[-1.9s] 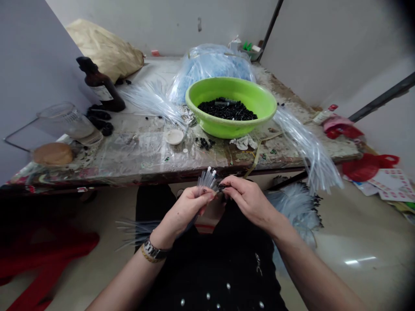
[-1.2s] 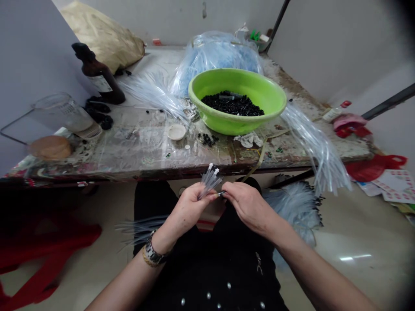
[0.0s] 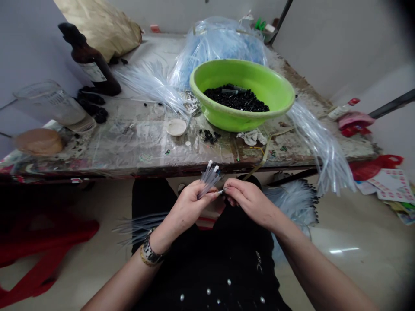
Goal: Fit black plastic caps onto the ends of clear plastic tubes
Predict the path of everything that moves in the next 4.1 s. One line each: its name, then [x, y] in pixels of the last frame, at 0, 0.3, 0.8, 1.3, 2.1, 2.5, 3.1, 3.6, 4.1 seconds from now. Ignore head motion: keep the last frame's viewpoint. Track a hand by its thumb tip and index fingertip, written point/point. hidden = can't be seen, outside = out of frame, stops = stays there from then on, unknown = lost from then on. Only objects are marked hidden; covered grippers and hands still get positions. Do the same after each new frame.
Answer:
bundle of clear plastic tubes: [207, 180] [207, 180] [209, 181] [199, 175] [207, 186] [204, 181] [201, 176] [199, 177] [197, 172]
left hand: [216, 194]/[217, 197] [215, 194]/[215, 196] [217, 194]/[217, 198] [211, 190]/[210, 189] [209, 211]/[215, 210] [207, 200]/[214, 198] [205, 195]/[213, 192] [206, 197]/[206, 201] [206, 191]/[203, 195]
right hand: [225, 189]/[230, 201] [222, 190]/[226, 200] [222, 187]/[220, 196] [219, 188]/[218, 187] [216, 185]/[219, 188] [215, 182]/[214, 181] [201, 191]/[200, 189] [206, 188]/[204, 185] [208, 185]/[214, 188]

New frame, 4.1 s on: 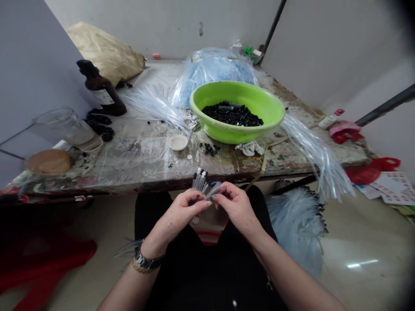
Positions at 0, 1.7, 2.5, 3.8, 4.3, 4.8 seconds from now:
bundle of clear plastic tubes: [200, 185] [216, 189] [199, 182] [184, 181] [181, 181] [177, 180]
small black plastic cap: hidden hidden hidden [214, 151] [216, 157] [205, 160]
right hand: [212, 196]/[218, 200] [219, 194]/[222, 195] [241, 118]/[236, 117] [216, 152]/[215, 153] [217, 160]/[215, 161] [208, 164]/[204, 163]

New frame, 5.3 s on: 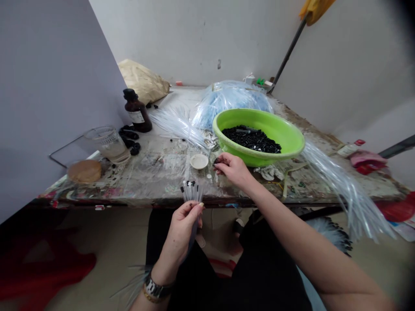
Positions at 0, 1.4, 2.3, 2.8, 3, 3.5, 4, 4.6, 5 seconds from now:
bundle of clear plastic tubes: [191, 196] [189, 196] [194, 198] [202, 201] [202, 202] [204, 201] stops
small black plastic cap: [215, 165] [200, 163] [215, 185] [221, 192] [222, 193] [225, 194] [224, 198] [226, 201] [226, 202]
left hand: [202, 204]/[202, 212] [199, 205]/[199, 212] [204, 210]/[204, 215] [213, 216]/[211, 227] [213, 216]/[213, 226] [214, 217]/[216, 222] [215, 215]/[216, 222] [216, 217]/[216, 227] [217, 216]/[216, 223]
right hand: [216, 166]/[217, 166] [201, 162]/[200, 163] [215, 185]/[219, 186] [223, 194]/[224, 195] [223, 194]/[225, 197] [227, 196]/[230, 200] [226, 201]/[231, 205] [225, 206]/[231, 209] [227, 206]/[231, 211]

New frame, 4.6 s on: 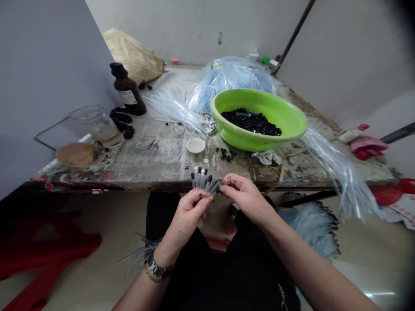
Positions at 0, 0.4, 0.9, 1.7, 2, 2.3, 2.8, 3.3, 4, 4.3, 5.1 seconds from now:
bundle of clear plastic tubes: [202, 184] [201, 184] [203, 185] [208, 188] [208, 188] [208, 188] [211, 189] [213, 190] [211, 190] [215, 195] [211, 191]
small black plastic cap: [220, 184] [221, 184] [221, 189] [224, 195] [224, 191] [224, 191] [225, 197] [225, 200] [231, 193] hidden hidden
left hand: [211, 199]/[210, 208] [211, 198]/[211, 205] [212, 197]/[211, 205] [216, 203]/[216, 209] [217, 201]/[214, 210] [216, 200]/[213, 211] [220, 205]/[214, 214] [222, 205]/[217, 215] [222, 212]/[218, 210] [222, 220]/[220, 217] [218, 212]/[220, 210]
right hand: [220, 188]/[226, 191] [222, 188]/[226, 193] [224, 190]/[227, 195] [225, 198]/[229, 202] [227, 194]/[223, 195] [231, 192]/[223, 193] [228, 200]/[230, 207] [227, 203]/[228, 209] [232, 196]/[233, 200] [230, 197]/[232, 199] [223, 196]/[221, 199]

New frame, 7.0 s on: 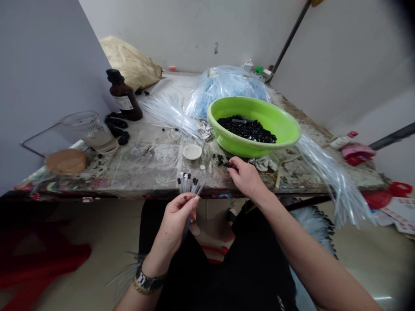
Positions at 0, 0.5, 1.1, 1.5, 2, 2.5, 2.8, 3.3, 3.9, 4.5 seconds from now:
bundle of clear plastic tubes: [189, 188] [182, 187] [177, 185] [174, 185] [173, 186] [173, 187] [174, 186] [182, 189] [190, 192] [191, 192]
small black plastic cap: [229, 165] [220, 173] [209, 154] [200, 150] [194, 151] [191, 151] [192, 152] [207, 173] [215, 183] [216, 185]
left hand: [199, 199]/[197, 200] [193, 196]/[193, 199] [188, 194]/[188, 198] [186, 194]/[187, 197] [184, 195]/[184, 198] [184, 195]/[185, 199] [186, 195]/[186, 198] [192, 201]/[192, 203] [199, 207]/[200, 210] [200, 208]/[201, 211]
right hand: [230, 169]/[226, 167] [222, 174]/[219, 176] [210, 157]/[210, 159] [201, 151]/[199, 153] [198, 149]/[196, 153] [194, 148]/[193, 151] [195, 149]/[194, 153] [208, 174]/[210, 178] [217, 185]/[221, 191] [219, 187]/[223, 194]

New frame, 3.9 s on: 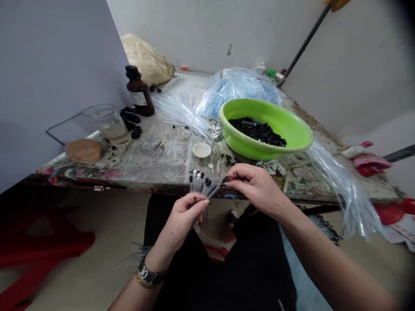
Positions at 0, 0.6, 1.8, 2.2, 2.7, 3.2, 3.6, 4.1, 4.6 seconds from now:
bundle of clear plastic tubes: [200, 187] [201, 188] [211, 193] [213, 196] [216, 196] [216, 195] stops
small black plastic cap: [226, 180] [227, 182] [233, 193] [233, 196] [234, 201] [234, 204] [235, 206] [236, 209] [233, 214]
left hand: [209, 202]/[209, 206] [209, 204]/[210, 206] [221, 212]/[219, 214] [225, 219]/[221, 218] [224, 217]/[221, 220] [227, 216]/[223, 218] [227, 217]/[225, 216] [227, 216]/[226, 224] [226, 216]/[225, 225]
right hand: [228, 182]/[231, 189] [229, 184]/[233, 191] [235, 196]/[240, 203] [236, 199]/[239, 206] [237, 201]/[241, 208] [238, 203]/[243, 210] [240, 204]/[244, 211] [241, 208]/[246, 218] [238, 212]/[242, 220]

